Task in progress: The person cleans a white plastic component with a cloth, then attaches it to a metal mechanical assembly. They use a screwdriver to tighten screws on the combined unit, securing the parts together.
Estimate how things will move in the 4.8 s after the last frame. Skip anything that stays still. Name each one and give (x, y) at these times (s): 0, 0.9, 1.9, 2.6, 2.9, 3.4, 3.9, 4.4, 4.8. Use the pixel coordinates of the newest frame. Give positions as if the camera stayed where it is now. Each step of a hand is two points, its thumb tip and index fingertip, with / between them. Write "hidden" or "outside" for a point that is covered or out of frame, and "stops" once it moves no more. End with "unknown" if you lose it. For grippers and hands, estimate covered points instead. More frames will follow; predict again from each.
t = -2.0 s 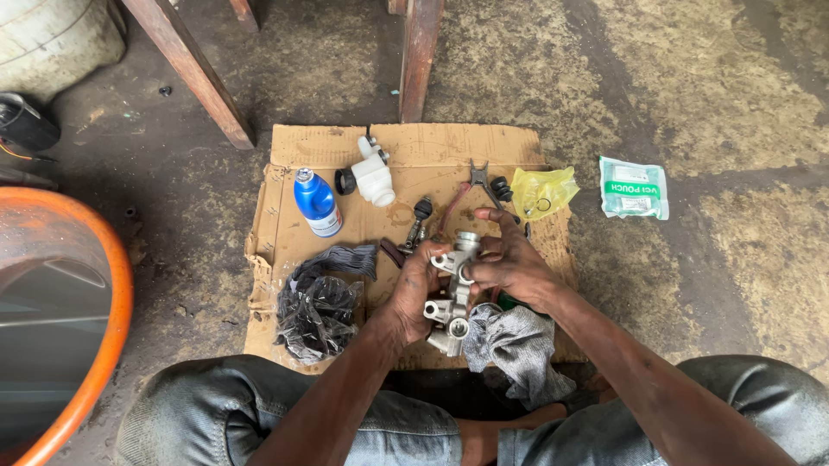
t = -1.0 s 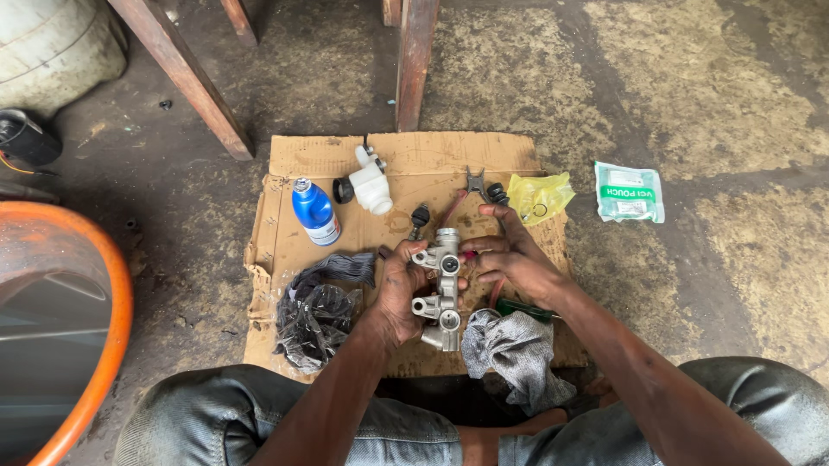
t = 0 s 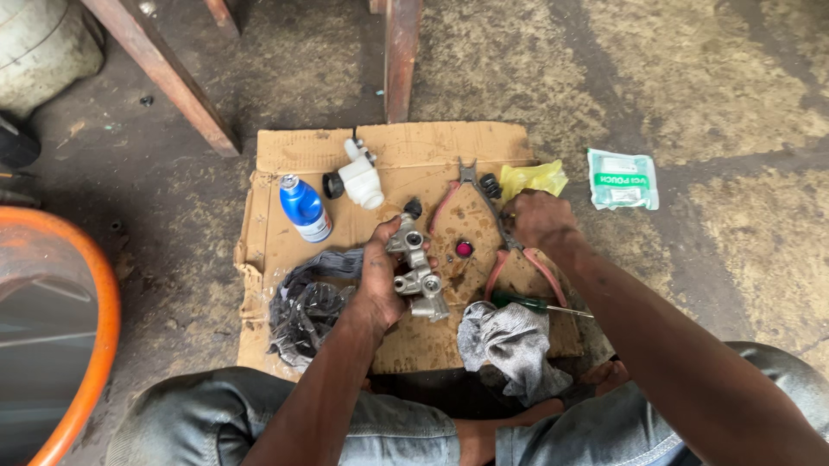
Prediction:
small black rubber seal: (506, 220) (463, 246) hidden hidden (470, 243) (472, 233) (443, 280) (442, 288) (444, 290)
left hand: (395, 220)/(420, 234) (400, 215)/(422, 235) (410, 217)/(429, 237) (409, 217)/(428, 236) (407, 216)/(424, 233) (400, 215)/(421, 237) (398, 219)/(420, 239) (420, 221)/(434, 241) (424, 229)/(441, 244)
right hand: (505, 220)/(516, 207) (473, 255)/(457, 236) (490, 255)/(490, 250) (471, 250)/(471, 266) (474, 241)/(475, 242) (480, 234)/(486, 250) (459, 283)/(456, 273) (448, 298)/(450, 295) (451, 297)/(453, 274)

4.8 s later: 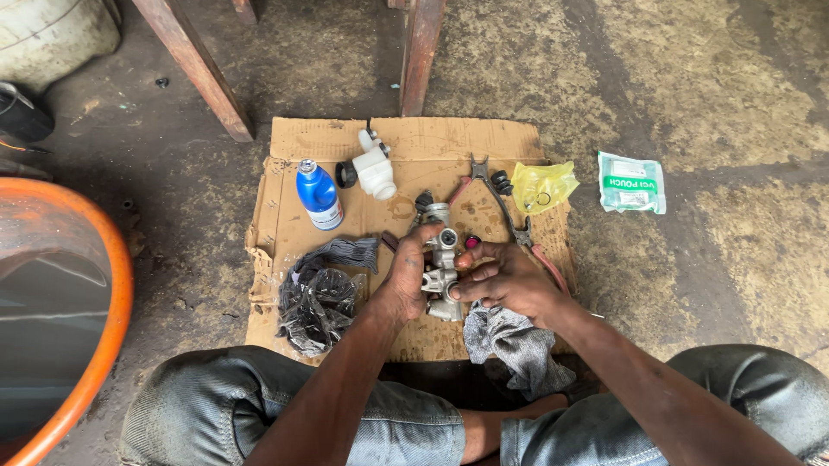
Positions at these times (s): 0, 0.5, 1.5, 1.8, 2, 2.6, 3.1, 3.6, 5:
metal brake master cylinder body: (442, 263) (439, 260) (432, 260) (429, 252) (433, 255) (415, 248) (413, 247) (431, 249) (547, 248)
white plastic fluid reservoir: (374, 168) (374, 168) (374, 168) (374, 168) (374, 168) (374, 168) (374, 168) (374, 168) (424, 154)
light grey cloth: (516, 346) (516, 346) (516, 346) (516, 346) (516, 346) (516, 346) (497, 338) (500, 323) (512, 318)
small black rubber seal: (454, 287) (456, 289) (449, 285) (448, 273) (444, 272) (431, 269) (431, 271) (443, 276) hidden
left hand: (436, 225)/(452, 241) (433, 220)/(454, 235) (410, 222)/(437, 233) (400, 219)/(430, 225) (403, 220)/(436, 224) (384, 204)/(412, 223) (386, 203)/(412, 220) (400, 201)/(438, 224) (433, 145)/(411, 136)
right hand: (460, 295)/(462, 271) (461, 289)/(476, 249) (463, 283)/(473, 233) (453, 273)/(471, 242) (450, 273)/(473, 232) (487, 309)/(489, 281) (505, 320)/(507, 306) (488, 299)/(478, 290) (483, 322)/(490, 276)

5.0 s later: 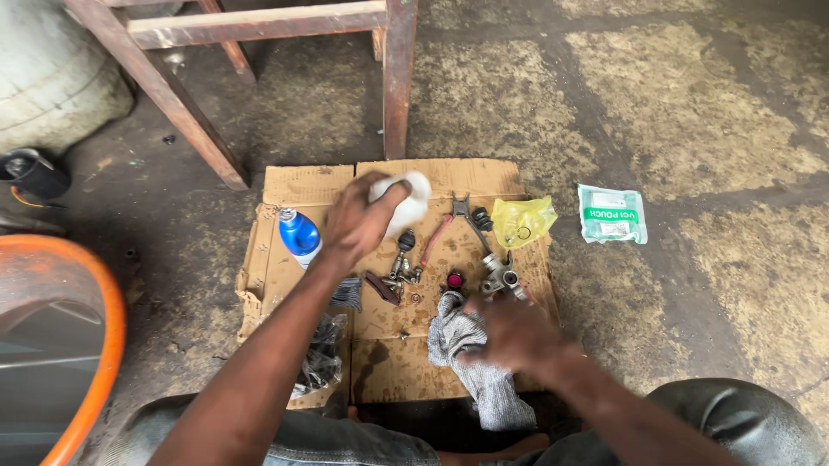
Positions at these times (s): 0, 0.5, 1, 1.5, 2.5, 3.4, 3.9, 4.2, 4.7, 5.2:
white plastic fluid reservoir: (402, 198) (392, 283) (406, 270) (396, 283) (415, 274) (426, 281) (438, 293) (446, 305) (438, 321) (434, 323)
light grey cloth: (475, 362) (476, 296) (429, 300) (464, 301) (422, 299) (430, 331) (460, 317) (456, 335) (467, 347) (444, 341)
left hand: (405, 191)/(390, 181) (356, 240)/(405, 263) (386, 244)/(425, 252) (361, 242)/(402, 258) (399, 262)/(410, 277) (404, 255)/(451, 264) (469, 330)/(461, 279) (469, 306)/(472, 297) (452, 295)/(450, 245) (438, 259)/(436, 265)
right hand: (466, 360)/(474, 312) (510, 267)/(491, 253) (435, 288)/(452, 273) (473, 264)/(469, 251) (427, 289)/(428, 278) (427, 307)/(428, 273) (463, 291)/(461, 275) (459, 276)/(461, 259) (447, 279)/(454, 262) (442, 287)/(442, 279)

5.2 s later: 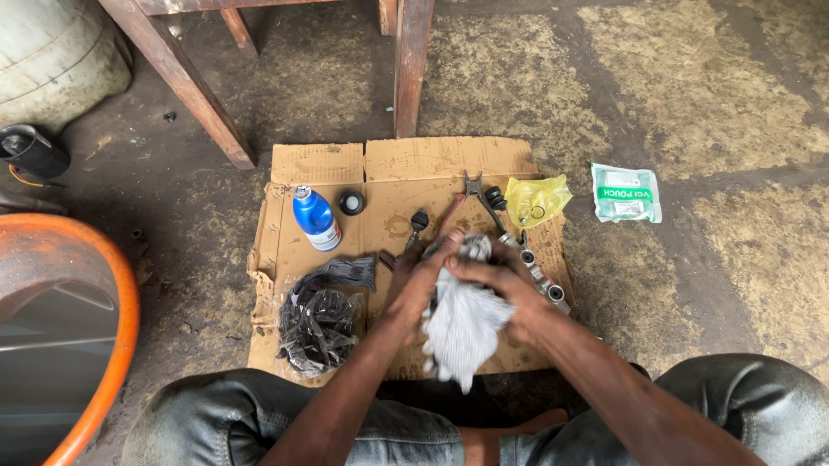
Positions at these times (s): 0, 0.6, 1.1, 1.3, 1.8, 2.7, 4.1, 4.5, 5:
white plastic fluid reservoir: (447, 304) (416, 271) (410, 254) (427, 248) (414, 245) (405, 249) (421, 274) (425, 277) (398, 269)
light grey cloth: (465, 320) (498, 241) (435, 277) (455, 294) (458, 291) (456, 271) (454, 309) (467, 267) (512, 383)
left hand: (452, 239)/(447, 246) (403, 229)/(430, 238) (384, 227)/(416, 230) (406, 222)/(439, 223) (387, 216)/(421, 219) (404, 232)/(399, 221) (397, 244)/(418, 242) (399, 233)/(424, 242) (351, 222)/(409, 237)
right hand: (456, 268)/(454, 260) (532, 188)/(524, 191) (426, 296)/(433, 257) (437, 299)/(450, 253) (445, 273)/(449, 255) (475, 237)/(440, 261) (438, 291)/(430, 244) (467, 292)/(452, 242) (506, 296)/(501, 291)

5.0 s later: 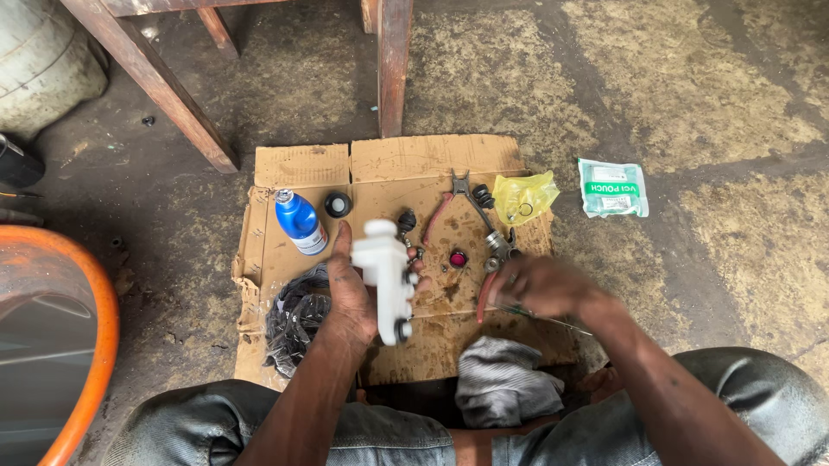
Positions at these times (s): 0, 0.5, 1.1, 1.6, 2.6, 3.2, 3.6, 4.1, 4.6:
metal brake master cylinder body: (501, 254) (514, 281) (494, 277) (444, 277) (442, 259) (447, 269) (448, 277) (455, 284) (463, 290)
white plastic fluid reservoir: (386, 273) (396, 268) (390, 257) (407, 259) (412, 259) (413, 263) (414, 274) (412, 279) (419, 282)
left hand: (337, 226)/(397, 240) (383, 237)/(407, 234) (371, 227)/(405, 231) (396, 230)/(417, 231) (419, 241)/(421, 237) (421, 246)/(429, 245) (440, 264)/(457, 265) (438, 276)/(456, 275) (452, 291)/(462, 286)
right hand: (496, 298)/(491, 292) (499, 281)/(515, 264) (492, 262)/(486, 231) (470, 238)/(444, 261) (453, 245)/(442, 262) (449, 251)/(432, 258) (446, 259)/(435, 261) (449, 268)/(438, 265) (452, 270)/(440, 263)

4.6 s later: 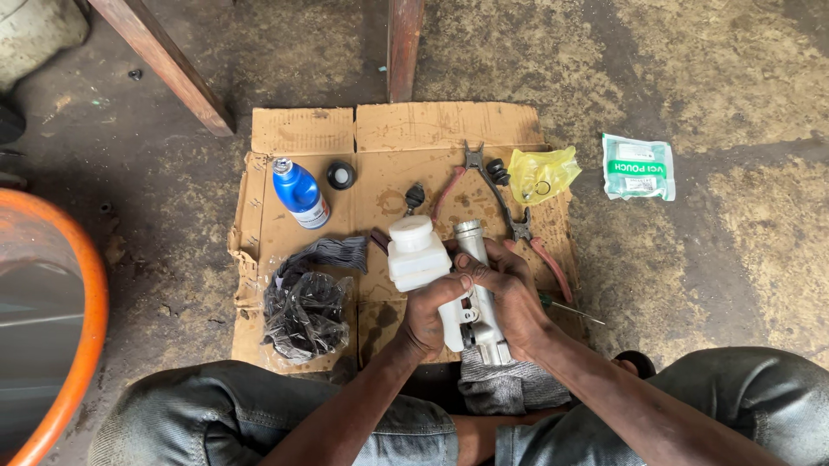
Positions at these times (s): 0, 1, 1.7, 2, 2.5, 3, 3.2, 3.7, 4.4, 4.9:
metal brake master cylinder body: (481, 295) (468, 291) (397, 306) (379, 311) (382, 319) (386, 327) stops
white plastic fluid reservoir: (426, 271) (420, 267) (361, 248) (350, 258) (342, 255) stops
green-handled screwdriver: (552, 303) (552, 303) (508, 286) (513, 256) (477, 213) (441, 249) (438, 241) (486, 208) (427, 261) (429, 255)
red-handled cutting pliers: (526, 242) (526, 242) (526, 242) (526, 242) (526, 242) (526, 242) (526, 242) (525, 244) (525, 245) (528, 204)
left hand: (462, 282)/(472, 276) (452, 268)/(468, 267) (397, 248)/(385, 241) (375, 263)/(370, 251) (440, 254)/(425, 227) (396, 203)/(419, 208) (379, 179)/(403, 189) (446, 134)/(472, 154) (423, 217)/(431, 230) (420, 217)/(426, 221)
right hand: (464, 261)/(450, 252) (474, 236)/(446, 261) (516, 295)/(509, 278) (512, 229)/(498, 206) (517, 208)/(522, 193) (450, 259)/(440, 247) (444, 250)/(437, 242) (501, 197)/(479, 211) (517, 281)/(530, 289) (539, 249)/(537, 225)

